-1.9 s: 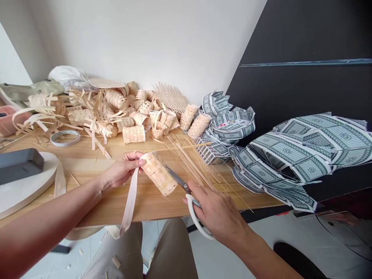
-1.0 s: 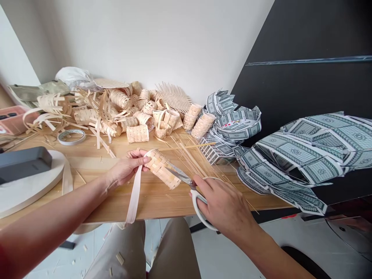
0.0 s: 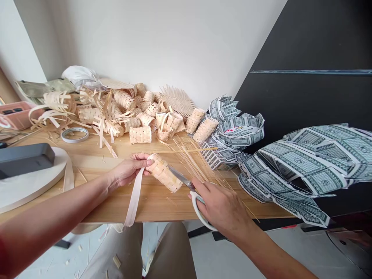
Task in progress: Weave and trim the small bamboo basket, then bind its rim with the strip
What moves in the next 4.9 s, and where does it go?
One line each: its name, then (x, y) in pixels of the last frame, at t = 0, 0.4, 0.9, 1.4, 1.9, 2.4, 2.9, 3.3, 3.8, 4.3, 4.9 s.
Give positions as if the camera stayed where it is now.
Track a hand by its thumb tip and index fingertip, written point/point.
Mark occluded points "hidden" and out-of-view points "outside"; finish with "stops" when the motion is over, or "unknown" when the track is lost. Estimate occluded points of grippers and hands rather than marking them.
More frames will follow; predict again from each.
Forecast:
small woven bamboo basket: (164, 173) (164, 174) (165, 174) (164, 177) (164, 177) (164, 176) (164, 177) (166, 168) (166, 172) (175, 180) (189, 179)
white-handled scissors: (192, 188) (192, 190) (191, 187) (190, 190) (189, 188) (188, 187) (189, 188) (208, 185) (205, 194) (220, 183) (220, 189)
long white binding strip: (134, 198) (134, 199) (135, 199) (134, 200) (134, 201) (134, 200) (134, 200) (135, 200) (135, 203) (140, 209) (145, 226)
left hand: (154, 163)/(153, 161) (153, 163)/(152, 161) (154, 164)/(152, 162) (155, 164)/(153, 163) (156, 165)/(154, 163) (156, 165)/(153, 163) (155, 165)/(152, 162) (153, 162)/(151, 160) (153, 167)/(151, 167) (158, 177)/(157, 180) (173, 198)/(183, 183)
right hand: (197, 191)/(194, 188) (192, 195)/(190, 191) (199, 191)/(194, 190) (195, 196)/(192, 194) (192, 192)/(192, 191) (194, 192)/(192, 191) (195, 190)/(192, 189) (202, 191)/(200, 183) (203, 203)/(202, 199) (207, 187)/(207, 182) (202, 189)/(210, 179)

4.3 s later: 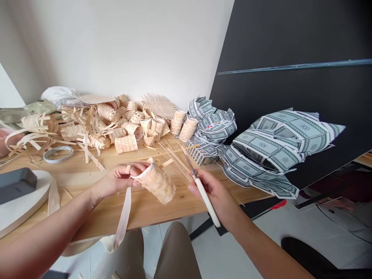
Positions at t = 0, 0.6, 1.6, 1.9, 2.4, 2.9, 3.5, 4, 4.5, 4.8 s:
small woven bamboo basket: (156, 182) (168, 179) (166, 182) (167, 183) (167, 188) (170, 194) (171, 192) (169, 194) (169, 192) (170, 196)
white-handled scissors: (196, 177) (204, 188) (195, 204) (193, 201) (192, 203) (195, 207) (194, 206) (193, 207) stops
long white binding strip: (124, 215) (128, 230) (133, 228) (134, 231) (134, 231) (134, 231) (135, 233) (134, 231) (134, 232) (134, 237)
left hand: (140, 182)/(140, 185) (153, 199)/(161, 183) (149, 185)/(152, 183) (152, 191)/(154, 190) (152, 192)/(152, 192) (158, 192)/(156, 193) (163, 197)/(160, 199) (160, 192)/(157, 194) (155, 192)/(154, 192) (159, 199)/(158, 201)
right hand: (185, 183)/(187, 179) (181, 185)/(189, 175) (194, 201)/(188, 193) (191, 202)/(186, 192) (183, 202)/(186, 197) (185, 210)/(189, 205) (181, 208)/(190, 205) (180, 208)/(188, 208) (182, 208)/(189, 201) (178, 207)/(186, 201)

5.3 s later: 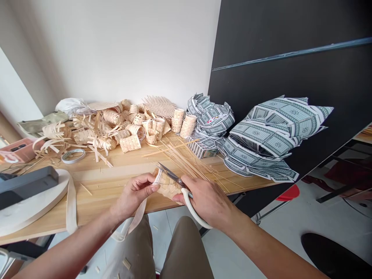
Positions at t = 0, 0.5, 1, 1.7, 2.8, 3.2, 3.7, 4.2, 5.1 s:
small woven bamboo basket: (169, 185) (157, 176) (137, 165) (129, 168) (131, 171) (134, 172) (133, 175) (135, 177) (189, 260)
white-handled scissors: (183, 185) (206, 175) (242, 183) (225, 177) stops
long white binding strip: (139, 214) (139, 207) (124, 207) (119, 208) (111, 222) (112, 227) (115, 220) (114, 218) (135, 272)
needle with dark thread: hidden hidden (159, 170) (159, 170) (187, 171) (251, 202) (329, 226) (369, 248) hidden
left hand: (160, 186)/(160, 189) (143, 177)/(144, 177) (124, 167)/(124, 167) (115, 169)/(119, 169) (132, 170)/(133, 170) (138, 173)/(142, 170) (134, 174)/(138, 172) (134, 175)/(134, 178) (190, 229)/(182, 227)
right hand: (177, 193)/(185, 191) (202, 185)/(203, 178) (247, 189)/(244, 183) (206, 173)/(199, 178) (189, 166)/(192, 169) (242, 200)/(248, 193) (297, 220)/(289, 216) (359, 222)/(366, 218) (192, 220)/(191, 231)

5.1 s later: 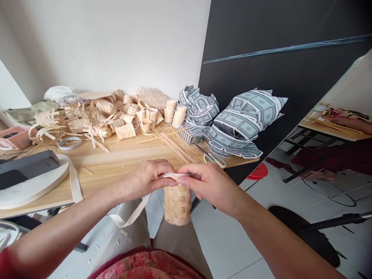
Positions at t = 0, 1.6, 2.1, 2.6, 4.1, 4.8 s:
small woven bamboo basket: (177, 201) (178, 175) (191, 230) (179, 202) (164, 195) (164, 197)
long white binding strip: (138, 211) (149, 191) (151, 246) (151, 207) (137, 195) (139, 190)
needle with dark thread: hidden hidden (188, 209) hidden (175, 171) (176, 173)
right hand: (179, 176)/(178, 184) (186, 164)/(189, 171) (198, 226)/(210, 235) (184, 193)/(186, 200) (172, 184)/(175, 190) (174, 184)/(178, 191)

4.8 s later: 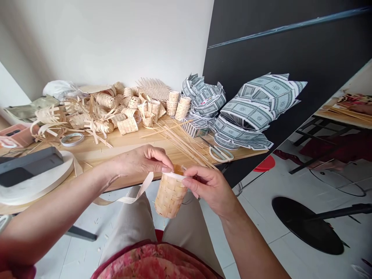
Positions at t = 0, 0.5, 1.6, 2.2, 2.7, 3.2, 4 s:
small woven bamboo basket: (171, 193) (174, 193) (170, 168) (169, 164) (141, 153) (146, 162) (147, 163)
long white binding strip: (145, 186) (147, 195) (166, 174) (179, 166) (122, 195) (121, 203) (79, 185)
needle with dark thread: (184, 168) (185, 168) hidden (211, 168) (215, 166) (219, 163) (159, 169)
left hand: (171, 171)/(173, 174) (167, 176)/(171, 184) (173, 179)/(173, 172) (166, 177)/(167, 183) (140, 171)/(144, 171) (141, 181)/(142, 183) (148, 182)/(147, 185)
right hand: (181, 179)/(185, 186) (180, 179)/(184, 186) (175, 177)/(171, 178) (221, 170)/(213, 157) unknown

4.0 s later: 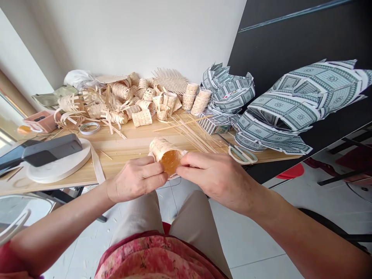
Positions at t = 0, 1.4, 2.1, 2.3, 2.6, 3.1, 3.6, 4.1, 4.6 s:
small woven bamboo basket: (166, 157) (188, 185) (183, 180) (181, 177) (180, 169) (182, 145) (175, 137) (177, 141) (181, 145)
long white binding strip: (99, 172) (146, 196) (150, 191) (153, 190) (152, 186) (154, 176) (153, 173) (151, 175) (154, 177)
needle with dark thread: (178, 164) hidden hidden hidden hidden hidden (197, 152) (187, 149) (174, 162)
left hand: (165, 176)/(163, 179) (187, 185)/(188, 194) (184, 178)/(184, 183) (181, 175)/(182, 180) (179, 173)/(181, 179) (181, 153)/(185, 160) (174, 144)/(182, 143) (176, 145)/(183, 145) (181, 152)/(184, 155)
right hand: (187, 166)/(187, 179) (192, 177)/(192, 187) (190, 172)/(188, 179) (185, 169)/(187, 179) (184, 166)/(187, 175) (198, 141)/(193, 147) (201, 160)/(201, 153) (198, 146)/(190, 154) (177, 174)/(174, 182)

